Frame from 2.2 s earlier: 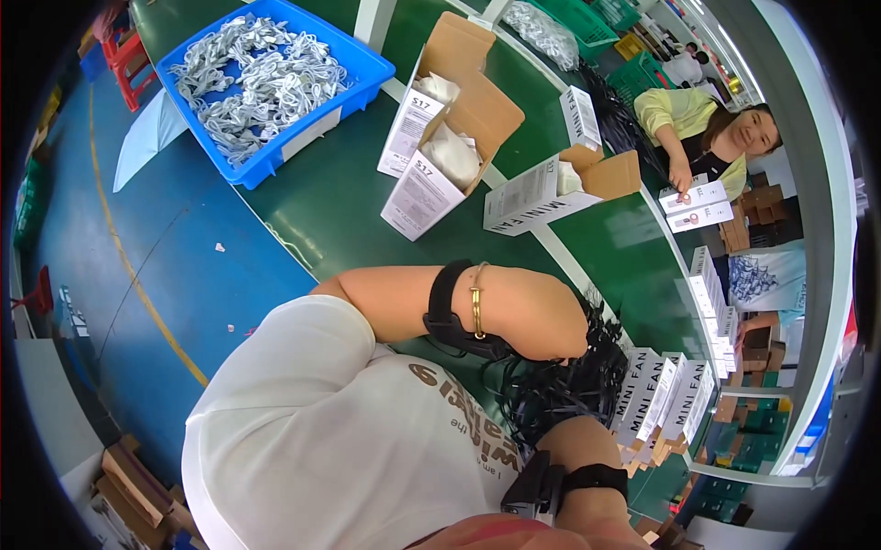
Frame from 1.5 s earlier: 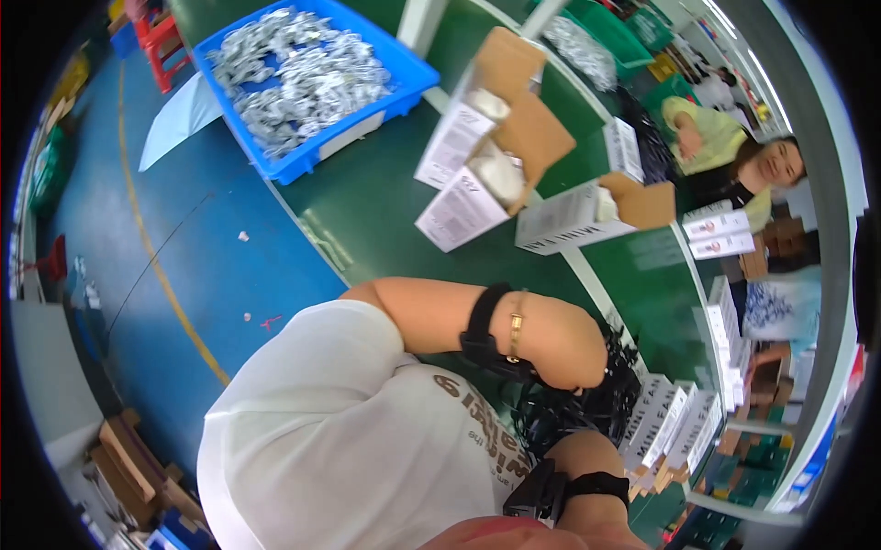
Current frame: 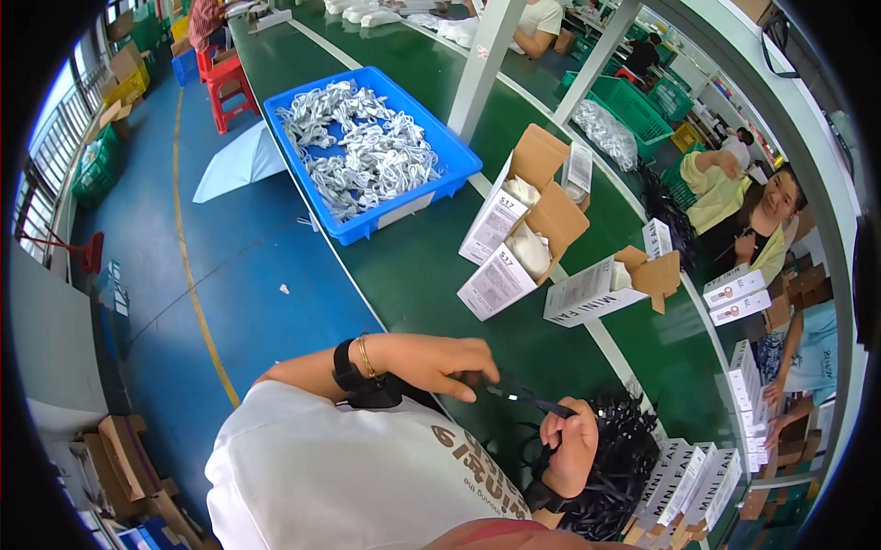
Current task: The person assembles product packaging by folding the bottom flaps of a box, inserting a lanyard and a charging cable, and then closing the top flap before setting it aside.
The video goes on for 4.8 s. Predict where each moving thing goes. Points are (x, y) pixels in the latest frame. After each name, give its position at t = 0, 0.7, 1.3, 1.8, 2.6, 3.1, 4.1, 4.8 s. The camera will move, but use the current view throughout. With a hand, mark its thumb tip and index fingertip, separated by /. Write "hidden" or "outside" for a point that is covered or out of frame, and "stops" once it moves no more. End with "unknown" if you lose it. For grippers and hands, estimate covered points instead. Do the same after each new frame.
black lanyard: (540, 406) (586, 400) (556, 412) (554, 411) (523, 411) (534, 398) (562, 381) (579, 354)
coiled white charging cable: hidden hidden hidden (426, 223) (548, 391) (555, 378) (570, 387) (584, 369)
left hand: (481, 402)/(496, 389) (391, 217)/(396, 219) (382, 128)/(384, 123) (426, 228)/(435, 200) (550, 382)/(565, 376) (552, 370)/(552, 364) (566, 373)/(563, 371) (567, 357)/(565, 353)
right hand: (581, 413)/(563, 424) (621, 407)/(602, 394) (606, 396)/(597, 389) (580, 390)/(578, 373) (543, 385)/(552, 380) (532, 383)/(542, 382) (541, 401)/(549, 392) (572, 366)/(584, 352)

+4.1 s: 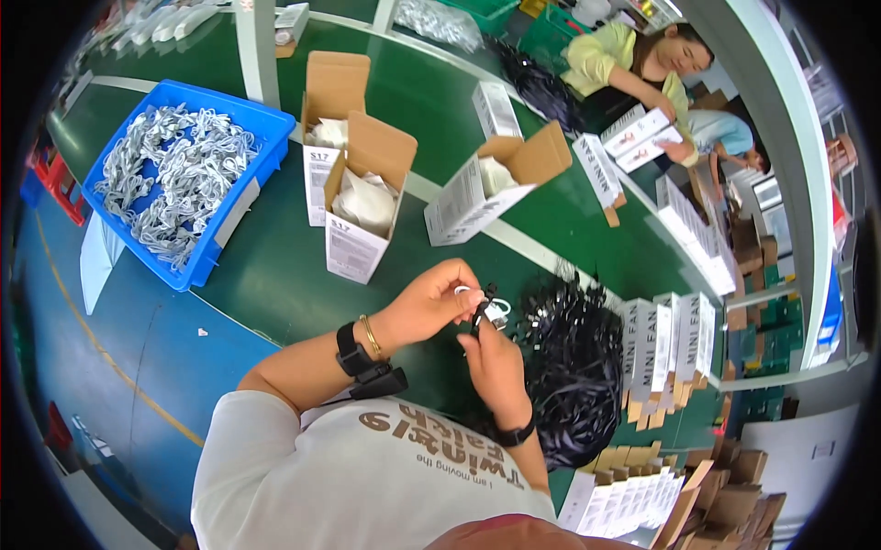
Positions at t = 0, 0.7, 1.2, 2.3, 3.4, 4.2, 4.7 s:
white mini fan box: (479, 195) (479, 195) (479, 195) (522, 267) (523, 278) (520, 278) (511, 273)
black lanyard: (483, 308) (485, 277) (524, 151) (527, 292) (519, 306) (514, 297) hidden
coiled white charging cable: (494, 311) (499, 292) (524, 140) (540, 287) (527, 302) hidden hidden
left hand: (482, 302)/(478, 300) (473, 288)/(470, 282) (467, 276)/(462, 232) (509, 313)/(503, 237) (509, 320)/(508, 245) (504, 316)/(508, 241) (491, 310)/(491, 230)
right hand: (472, 335)/(476, 322) (484, 294)/(490, 272) (517, 169)/(532, 158) (541, 306)/(539, 281) (534, 306)/(539, 294) (525, 303)/(528, 292) (558, 337)/(600, 298)

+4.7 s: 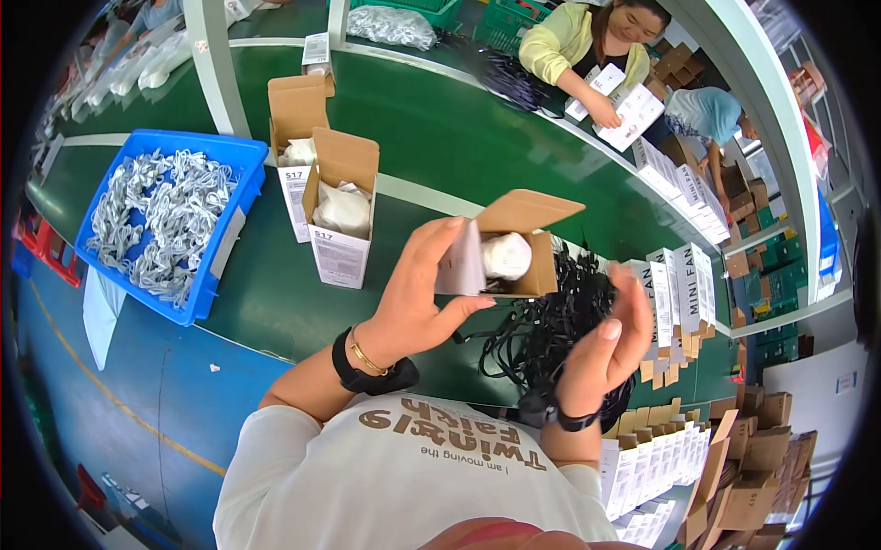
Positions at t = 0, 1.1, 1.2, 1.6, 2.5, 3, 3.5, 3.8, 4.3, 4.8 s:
white mini fan box: (496, 257) (571, 296) (646, 382) (743, 461) hidden hidden hidden hidden hidden hidden
black lanyard: hidden hidden hidden hidden (503, 329) (505, 260) (655, 269) (679, 307) (699, 335) (689, 366)
left hand: (482, 295)/(468, 220) (441, 293)/(440, 234) (446, 296)/(452, 245) (428, 344)/(447, 307) (486, 309)/(489, 306) (498, 191)/(507, 185) (560, 245)/(562, 239) (577, 349)/(573, 355) (569, 287)/(573, 297) (562, 321)/(561, 320)
right hand: (548, 310)/(583, 266) (517, 330)/(606, 311) (583, 394)/(668, 378) (721, 477)/(752, 474) (696, 385)/(702, 365) (553, 336)/(550, 325) (749, 228)/(708, 198) (751, 261)/(710, 210) (761, 343)/(752, 299) (777, 331)/(736, 252)

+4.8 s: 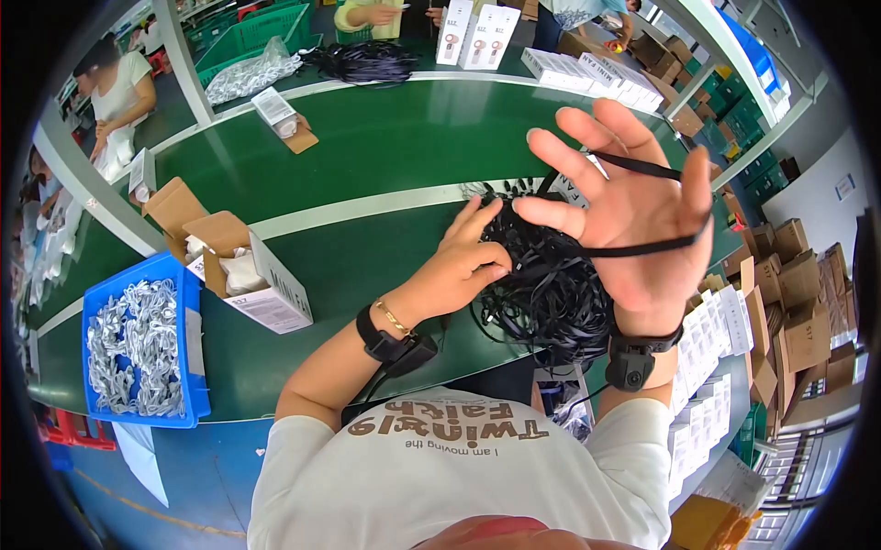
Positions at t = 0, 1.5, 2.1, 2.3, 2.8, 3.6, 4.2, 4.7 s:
black lanyard: (640, 247) (483, 287) (452, 280) (454, 282) (399, 317) (398, 349) (297, 348) (339, 322)
coiled white charging cable: hidden hidden hidden hidden (418, 322) (419, 358) (315, 346) (244, 279)
left hand: (500, 262)/(498, 261) (321, 354)/(329, 337) (159, 326)/(159, 323) (133, 334)/(133, 329) (394, 341)/(392, 323) (384, 349)/(381, 346) (310, 364)/(300, 347) (261, 317)/(214, 308)
right hand: (716, 161)/(608, 100) (520, 225)/(505, 237) (462, 243)/(447, 227) (458, 249)/(444, 232) (413, 311)/(406, 306) (401, 352)/(400, 339) (322, 356)/(297, 338) (262, 285)/(242, 264)

